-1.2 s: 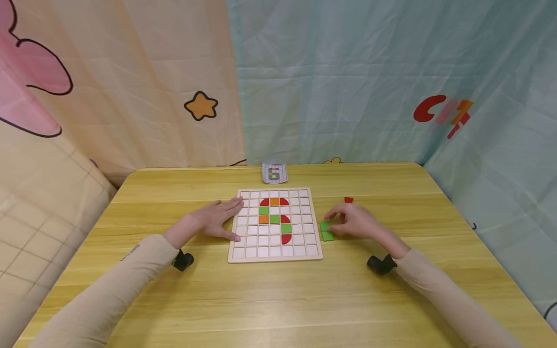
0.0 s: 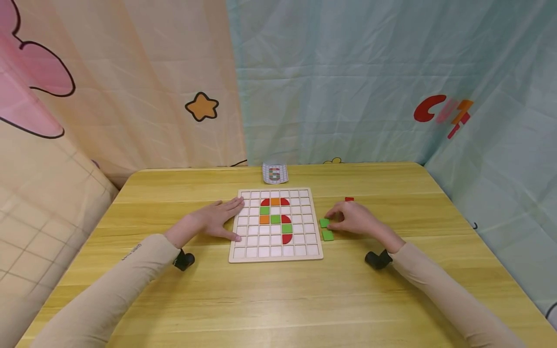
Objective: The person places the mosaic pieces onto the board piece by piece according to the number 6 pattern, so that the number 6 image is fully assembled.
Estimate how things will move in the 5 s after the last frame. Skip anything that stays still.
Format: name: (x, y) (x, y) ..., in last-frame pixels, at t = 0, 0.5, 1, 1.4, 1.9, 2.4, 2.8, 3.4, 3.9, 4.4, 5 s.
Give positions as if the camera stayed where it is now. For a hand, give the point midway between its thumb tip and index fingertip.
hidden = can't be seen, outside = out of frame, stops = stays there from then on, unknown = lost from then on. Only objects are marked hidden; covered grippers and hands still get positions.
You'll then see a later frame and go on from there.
green square tile: (325, 222) (323, 219) (317, 216) (302, 217) (289, 221) (281, 227) (276, 230) (276, 237) stops
right hand: (325, 225) (323, 220) (316, 219) (303, 221) (289, 225) (280, 230) (277, 233) (277, 240) (277, 243) (277, 242) (295, 230)

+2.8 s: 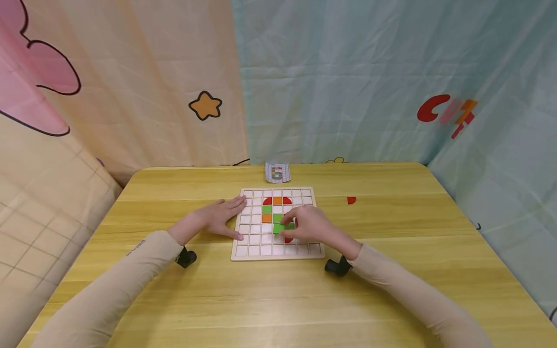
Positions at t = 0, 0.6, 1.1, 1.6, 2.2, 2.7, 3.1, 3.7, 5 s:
right hand: (279, 231) (279, 238) (279, 241) (279, 241) (297, 229) (318, 224) (335, 213) (350, 199) (348, 208)

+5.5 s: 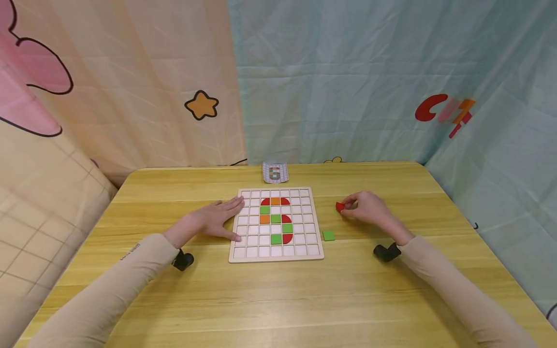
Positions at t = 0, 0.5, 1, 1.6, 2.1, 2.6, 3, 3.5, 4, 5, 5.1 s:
red quarter-circle tile: (340, 207) (323, 211) (304, 214) (280, 222) (269, 231) (265, 238) stops
right hand: (341, 210) (324, 215) (303, 219) (280, 226) (269, 235) (265, 241) (264, 242) (265, 242) (273, 228) (315, 222) (318, 224)

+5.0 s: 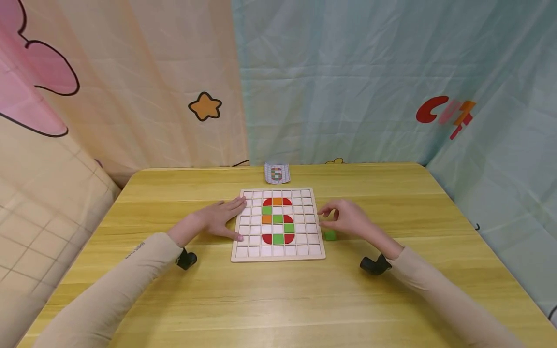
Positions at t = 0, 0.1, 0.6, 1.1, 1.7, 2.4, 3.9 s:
green square tile: (330, 235) (330, 235) (329, 235) (330, 235) (330, 234) (319, 224) hidden
right hand: (317, 222) (320, 224) (328, 235) (330, 238) (329, 237) (316, 228) unknown

